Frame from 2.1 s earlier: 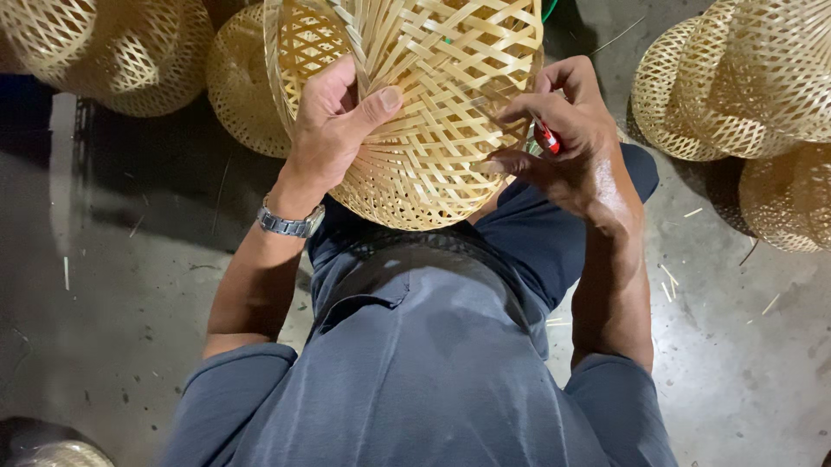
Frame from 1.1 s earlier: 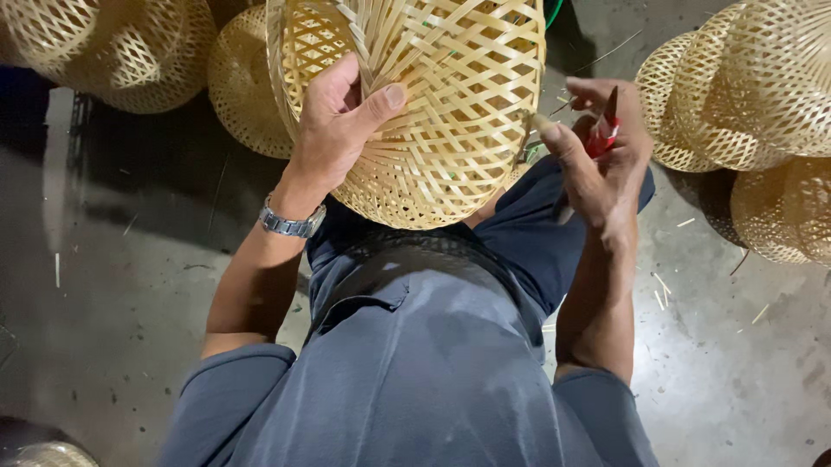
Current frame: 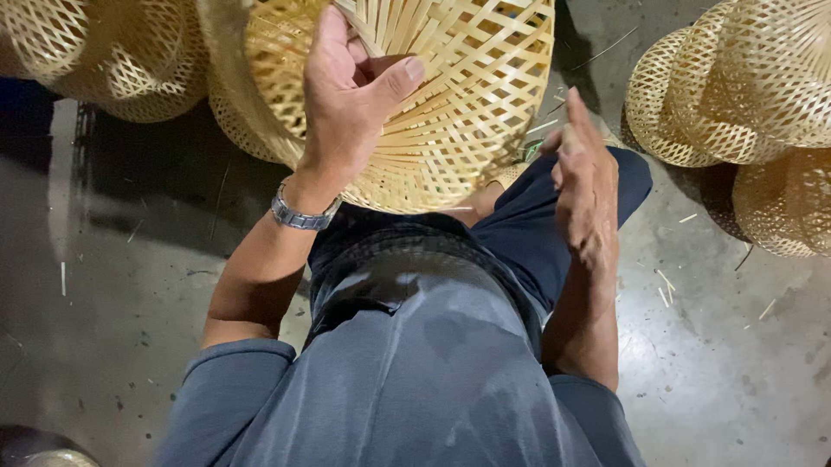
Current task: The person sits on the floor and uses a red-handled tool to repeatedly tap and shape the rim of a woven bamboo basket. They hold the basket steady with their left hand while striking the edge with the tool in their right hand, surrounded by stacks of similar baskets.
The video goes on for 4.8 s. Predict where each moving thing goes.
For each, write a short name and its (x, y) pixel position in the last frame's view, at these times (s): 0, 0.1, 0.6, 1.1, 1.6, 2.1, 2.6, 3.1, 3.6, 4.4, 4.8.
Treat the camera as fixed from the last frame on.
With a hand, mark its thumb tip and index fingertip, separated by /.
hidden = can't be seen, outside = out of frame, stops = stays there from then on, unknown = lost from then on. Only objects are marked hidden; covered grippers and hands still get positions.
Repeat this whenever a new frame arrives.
woven bamboo basket: (396, 62) (385, 52) (383, 46) (380, 48) (381, 55) (390, 51) (393, 51) (395, 54) (399, 56) (388, 50) (390, 54)
red-handled knife: (571, 162) (557, 174) (522, 145) (527, 134) (631, 116) (555, 131) (557, 131) (563, 135) (639, 143) (530, 136) (539, 134)
left hand: (416, 65)/(389, 5) (421, 61)/(388, 5) (431, 64)/(382, 0) (430, 67)/(387, 2) (417, 73)/outside (420, 80)/(384, 9) (422, 84)/(386, 21) (424, 83)/(392, 11) (421, 86)/(392, 1) (433, 74)/(395, 12) (428, 76)/(398, 3)
right hand: (572, 141)/(572, 94) (555, 141)/(556, 105) (498, 152)/(545, 80) (495, 143)/(480, 91) (629, 88)/(646, 35) (534, 135)/(596, 62) (532, 132)/(595, 60) (522, 128)/(530, 82) (644, 83)/(686, 37) (510, 140)/(555, 62) (509, 138)/(492, 92)

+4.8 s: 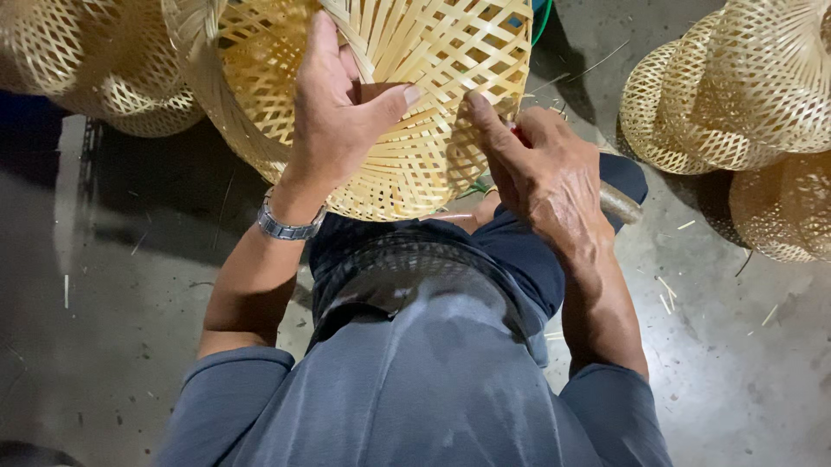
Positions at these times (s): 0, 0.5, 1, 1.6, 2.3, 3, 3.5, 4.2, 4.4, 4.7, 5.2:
woven bamboo basket: (374, 65) (374, 65) (368, 70) (377, 66) (379, 71) (384, 74) (389, 80) (391, 82) (397, 87) (404, 97) (389, 84)
red-handled knife: (521, 137) (492, 139) (504, 142) (576, 135) (528, 133) (540, 142) (536, 140) (519, 145) (534, 153) (535, 161) (564, 165)
left hand: (411, 85)/(380, 17) (418, 84)/(382, 18) (411, 81)/(374, 6) (407, 86)/(373, 12) (417, 89)/(386, 18) (405, 95)/(381, 4) (403, 96)/(389, 21) (407, 99)/(394, 16) (405, 101)/(395, 20) (403, 110)/(403, 38) (393, 101)/(388, 27)
right hand: (493, 143)/(473, 98) (480, 155)/(492, 84) (481, 145)/(472, 100) (563, 126)/(609, 70) (502, 142)/(481, 96) (524, 145)/(564, 80) (507, 153)/(495, 109) (502, 157)/(516, 89) (505, 159)/(500, 105) (509, 174)/(498, 132) (542, 156)/(541, 115)

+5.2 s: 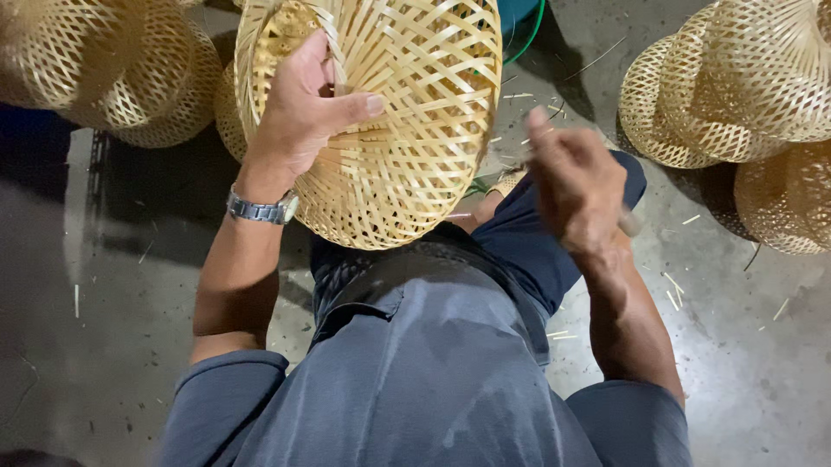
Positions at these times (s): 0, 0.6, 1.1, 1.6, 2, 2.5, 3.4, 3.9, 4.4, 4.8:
woven bamboo basket: (377, 88) (387, 79) (382, 79) (369, 70) (379, 79) (354, 71) (372, 68) (370, 69) (358, 69) (352, 69)
red-handled knife: (552, 162) (521, 162) (535, 156) (518, 140) (532, 146) (581, 136) (531, 138) (526, 130) (560, 125) (507, 135)
left hand: (380, 104)/(375, 33) (377, 111)/(369, 12) (381, 101)/(365, 21) (394, 108)/(365, 26) (407, 133)/(374, 23) (392, 107)/(348, 12) (387, 123)/(349, 18) (391, 131)/(349, 19) (377, 103)/(339, 7) (397, 99)/(344, 9)
right hand: (530, 154)/(526, 113) (505, 173)/(540, 97) (513, 154)/(511, 116) (503, 152)/(541, 80) (503, 147)/(501, 94) (558, 111)/(567, 73) (515, 145)/(551, 81) (505, 134)/(522, 82) (550, 111)/(586, 70) (489, 144)/(525, 81)

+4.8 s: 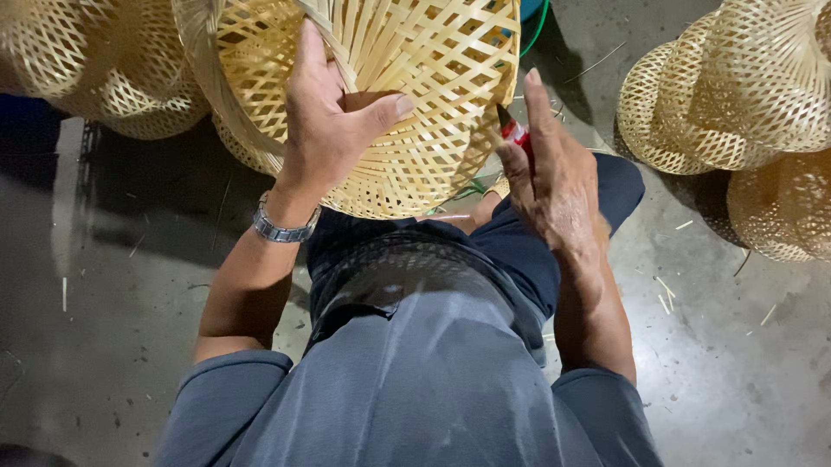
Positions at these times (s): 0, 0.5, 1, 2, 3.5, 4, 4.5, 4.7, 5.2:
woven bamboo basket: (364, 65) (382, 83) (396, 104) (393, 87) (407, 91) (402, 92) (404, 91) (403, 90) (407, 85)
red-handled knife: (517, 136) (530, 138) (527, 158) (519, 155) (538, 157) (528, 163) (517, 163) (515, 161) (526, 171)
left hand: (409, 97)/(357, 3) (408, 102)/(383, 23) (408, 118)/(409, 50) (405, 94)/(385, 8) (410, 123)/(400, 55) (397, 115)/(387, 55) (410, 126)/(379, 41) (409, 131)/(376, 39) (396, 120)/(360, 29)
right hand: (498, 145)/(538, 82) (499, 146)/(491, 101) (516, 171)/(488, 136) (501, 144)/(492, 126) (482, 162)/(513, 118) (473, 169)/(497, 125) (462, 169)/(489, 120) (464, 163)/(495, 110) (477, 164)/(501, 118)

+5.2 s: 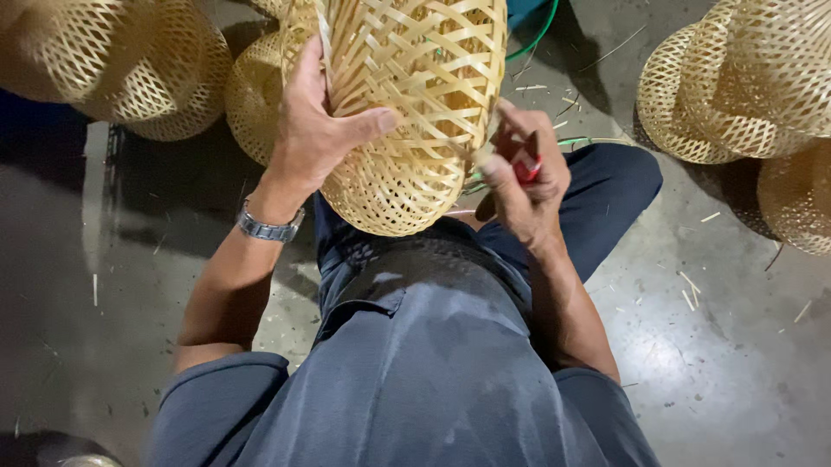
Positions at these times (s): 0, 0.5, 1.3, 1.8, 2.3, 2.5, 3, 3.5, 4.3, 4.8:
woven bamboo basket: (403, 86) (405, 81) (408, 86) (407, 86) (401, 74) (400, 70) (394, 55) (404, 57) (383, 55) (380, 68)
red-handled knife: (526, 169) (522, 160) (512, 153) (518, 169) (526, 162) (531, 160) (522, 154) (508, 154) (506, 143) (505, 174)
left hand: (390, 120)/(356, 31) (376, 128)/(349, 24) (375, 129)/(358, 38) (366, 120)/(352, 42) (349, 114)/(337, 38) (346, 105)/(330, 27) (367, 116)/(333, 15) (375, 116)/(348, 22) (382, 131)/(342, 20) (398, 146)/(358, 47)
right hand: (476, 163)/(500, 116) (457, 156)/(489, 105) (448, 168)/(472, 106) (453, 171)/(489, 113) (474, 149)/(503, 100) (479, 145)/(505, 100) (468, 145)/(505, 78) (449, 144)/(479, 88) (451, 146)/(480, 90) (451, 169)/(487, 119)

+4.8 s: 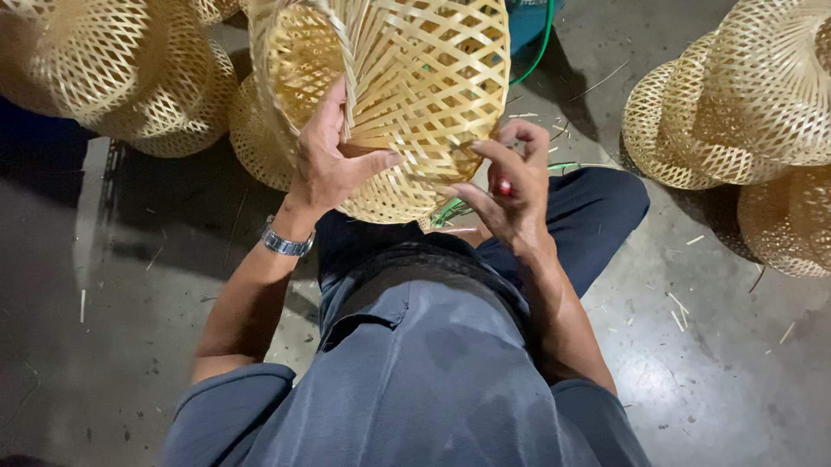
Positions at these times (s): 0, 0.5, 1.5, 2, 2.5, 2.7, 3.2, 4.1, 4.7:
woven bamboo basket: (387, 86) (413, 85) (400, 89) (394, 78) (387, 73) (388, 76) (414, 75) (416, 77) (410, 82)
red-handled knife: (504, 187) (516, 168) (493, 175) (495, 187) (526, 162) (512, 161) (543, 164) (544, 156) (535, 165)
left hand: (402, 159)/(366, 65) (382, 125)/(371, 92) (385, 81)/(383, 48) (380, 85)/(374, 53) (392, 98)/(378, 60) (397, 106)/(382, 54) (363, 90)/(364, 40) (400, 70)/(389, 49) (395, 79)/(388, 45)
right hand: (451, 182)/(487, 135) (471, 162)/(505, 98) (451, 179)/(474, 131) (451, 183)/(479, 145) (487, 139)/(509, 112) (486, 139)/(500, 113) (503, 161)/(519, 114) (499, 132)/(524, 102) (484, 147)/(511, 123)

